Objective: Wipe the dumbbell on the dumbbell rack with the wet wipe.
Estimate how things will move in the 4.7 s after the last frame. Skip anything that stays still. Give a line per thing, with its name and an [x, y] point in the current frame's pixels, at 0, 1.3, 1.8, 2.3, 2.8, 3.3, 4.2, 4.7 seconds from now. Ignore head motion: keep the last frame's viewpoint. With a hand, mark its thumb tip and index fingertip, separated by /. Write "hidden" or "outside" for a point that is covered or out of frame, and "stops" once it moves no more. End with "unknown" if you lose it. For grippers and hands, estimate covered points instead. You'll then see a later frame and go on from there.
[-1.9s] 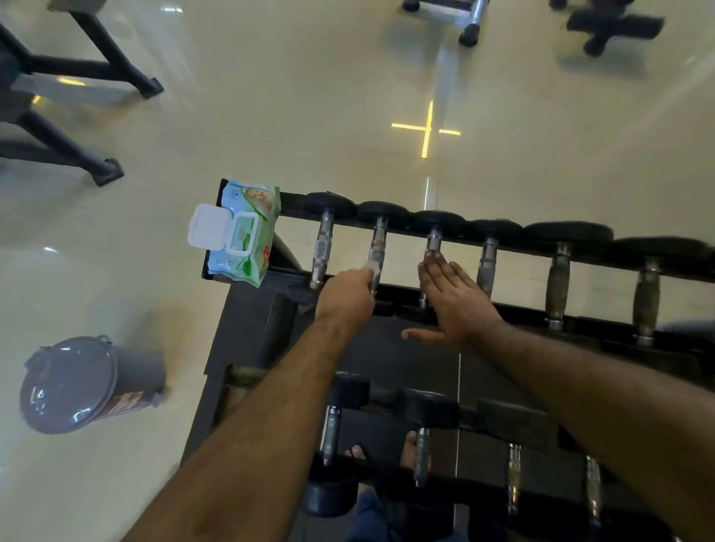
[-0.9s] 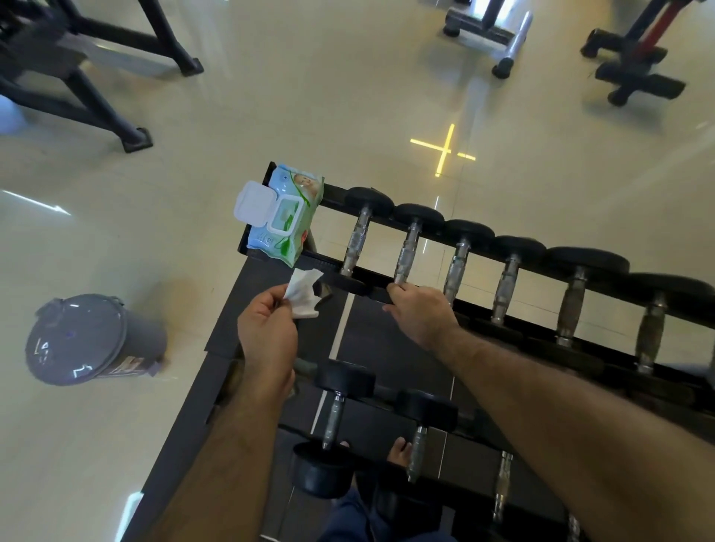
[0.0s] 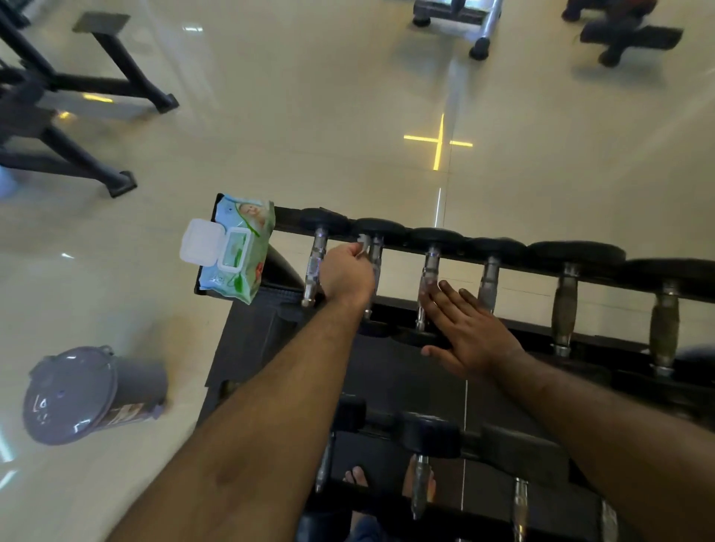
white wet wipe: [364, 244] [370, 309] [379, 279] [372, 302] [369, 294] [378, 310] [258, 338] [287, 339]
left hand: [359, 251]/[363, 247] [368, 300]/[370, 298] [362, 280]/[369, 266] [361, 311]/[373, 303] [361, 309]/[366, 310] [365, 314]/[380, 311] [249, 339]/[253, 330] [274, 338]/[278, 331]
right hand: [421, 342]/[425, 288] [420, 348]/[423, 290] [419, 354]/[425, 293] [420, 358]/[425, 294] [419, 360]/[426, 293] [419, 360]/[427, 292] [340, 327]/[338, 319] [351, 340]/[358, 313]

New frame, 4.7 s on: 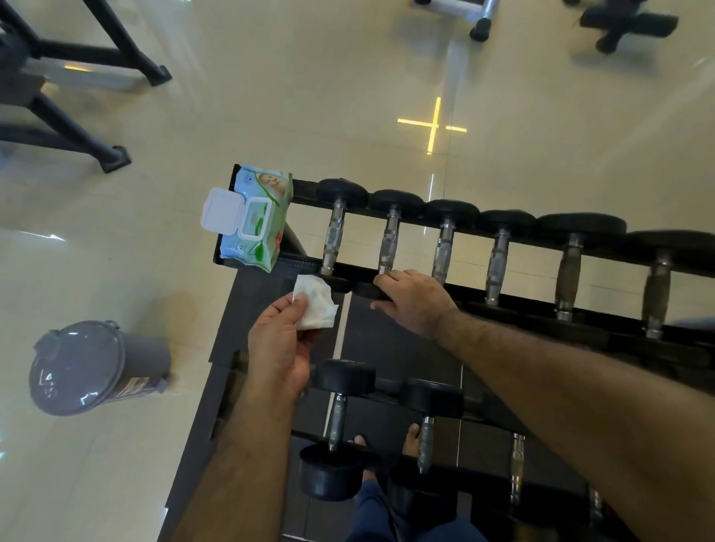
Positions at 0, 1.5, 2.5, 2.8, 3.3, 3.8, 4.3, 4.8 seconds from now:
white wet wipe: [315, 302] [394, 281] [390, 273] [403, 225] [385, 269] [390, 269] [436, 277] [465, 273]
left hand: [305, 300]/[305, 295] [383, 279]/[397, 276] [396, 264]/[385, 265] [391, 255]/[405, 250] [371, 262]/[381, 257] [381, 277]/[391, 274] [425, 273]/[421, 268] [462, 262]/[455, 263]
right hand: [373, 304]/[378, 280] [434, 311]/[438, 259] [434, 312]/[438, 258] [434, 312]/[437, 259] [434, 312]/[437, 259] [433, 312]/[438, 262] [498, 336]/[499, 281] [502, 329]/[499, 260]

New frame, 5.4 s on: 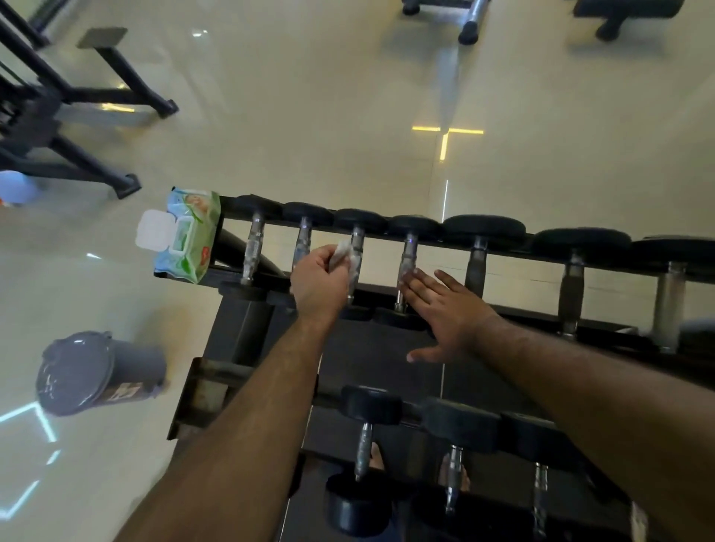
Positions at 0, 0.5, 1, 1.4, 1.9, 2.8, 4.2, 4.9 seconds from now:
white wet wipe: [341, 256] [352, 228] [358, 244] [359, 231] [349, 240] [364, 310] [258, 297] [272, 316]
left hand: [347, 256]/[347, 250] [344, 235]/[347, 230] [345, 256]/[351, 244] [357, 261]/[363, 256] [334, 248]/[341, 242] [340, 303]/[365, 301] [250, 301]/[252, 288] [262, 315]/[263, 306]
right hand: [403, 354]/[401, 278] [414, 334]/[400, 278] [412, 339]/[399, 277] [410, 344]/[398, 279] [410, 346]/[399, 279] [412, 351]/[398, 280] [311, 319]/[314, 303] [332, 324]/[338, 299]

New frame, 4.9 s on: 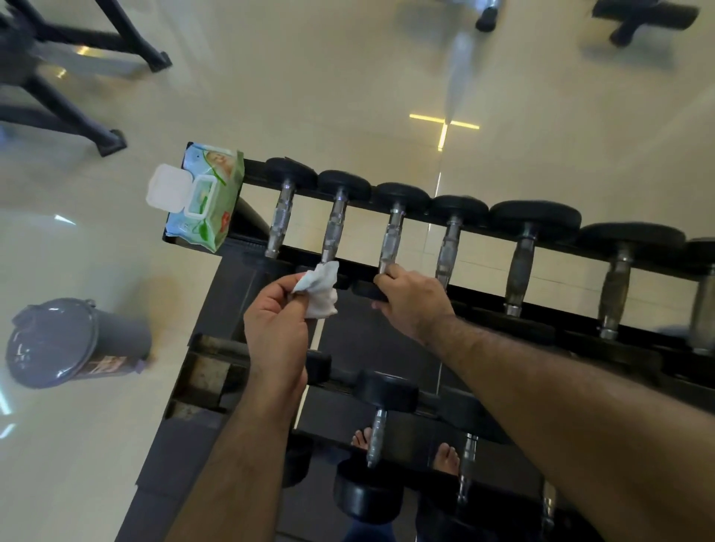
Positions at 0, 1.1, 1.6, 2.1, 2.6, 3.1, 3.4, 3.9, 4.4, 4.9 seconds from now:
white wet wipe: [318, 289] [399, 207] [399, 212] [397, 213] [409, 254] [401, 216] [392, 281] [322, 278] [290, 288] [314, 277]
left hand: [308, 289]/[310, 278] [392, 232]/[406, 213] [402, 243]/[403, 247] [386, 220]/[393, 211] [401, 248]/[414, 245] [393, 246]/[415, 239] [379, 274]/[394, 273] [310, 283]/[307, 268] [280, 293]/[276, 281] [302, 279]/[298, 267]
right hand: [371, 304]/[377, 278] [447, 332]/[436, 270] [448, 334]/[435, 270] [448, 334]/[436, 269] [448, 336]/[435, 271] [447, 336]/[436, 269] [446, 338]/[435, 271] [377, 314]/[378, 268] [353, 290]/[356, 282] [367, 307]/[374, 276]

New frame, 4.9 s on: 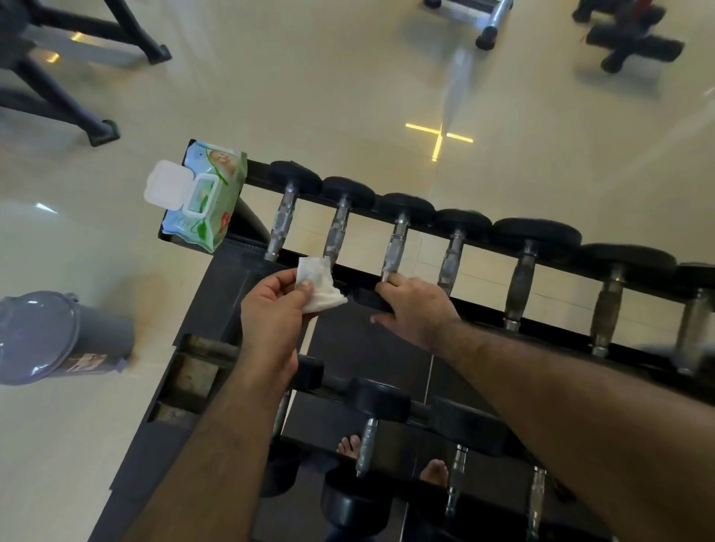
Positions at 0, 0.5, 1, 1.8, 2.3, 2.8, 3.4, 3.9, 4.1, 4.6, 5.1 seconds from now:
white wet wipe: [320, 284] [379, 249] [409, 222] [409, 297] [402, 239] [394, 219] [407, 277] [380, 290] [402, 294] [468, 305] [468, 244]
left hand: [307, 285]/[304, 272] [372, 246]/[369, 241] [400, 246]/[414, 242] [399, 291]/[409, 294] [395, 247]/[400, 238] [398, 220]/[395, 222] [401, 271]/[411, 268] [368, 294]/[369, 276] [393, 301]/[396, 284] [459, 315]/[464, 299] [465, 247]/[455, 243]
right hand: [370, 316]/[377, 285] [449, 357]/[436, 285] [449, 352]/[437, 284] [449, 354]/[436, 284] [450, 356]/[437, 285] [449, 357]/[435, 285] [449, 355]/[434, 284] [455, 359]/[450, 295] [493, 380]/[490, 311] [557, 371]/[549, 307] [560, 382]/[542, 314]

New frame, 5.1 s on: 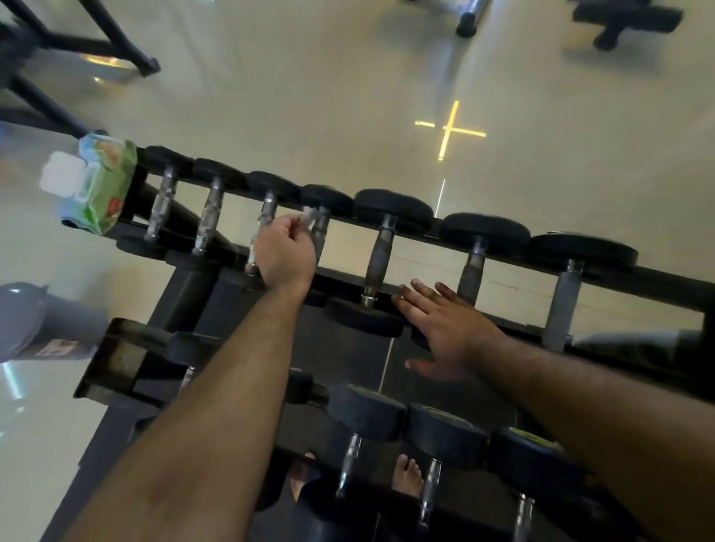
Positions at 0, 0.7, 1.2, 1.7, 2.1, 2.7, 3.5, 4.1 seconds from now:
white wet wipe: [309, 218] [342, 219] [299, 278] [309, 237] [317, 203] [331, 232] [185, 279] [173, 306]
left hand: [301, 220]/[299, 217] [317, 227]/[335, 216] [286, 269]/[300, 268] [297, 257]/[299, 253] [307, 210]/[319, 206] [319, 232]/[332, 233] [169, 274]/[168, 263] [155, 304]/[161, 291]
right hand: [401, 357]/[393, 288] [395, 359]/[387, 288] [395, 358]/[388, 288] [396, 358]/[387, 288] [396, 360]/[387, 290] [392, 359]/[386, 287] [242, 301]/[258, 282] [283, 301]/[299, 286]

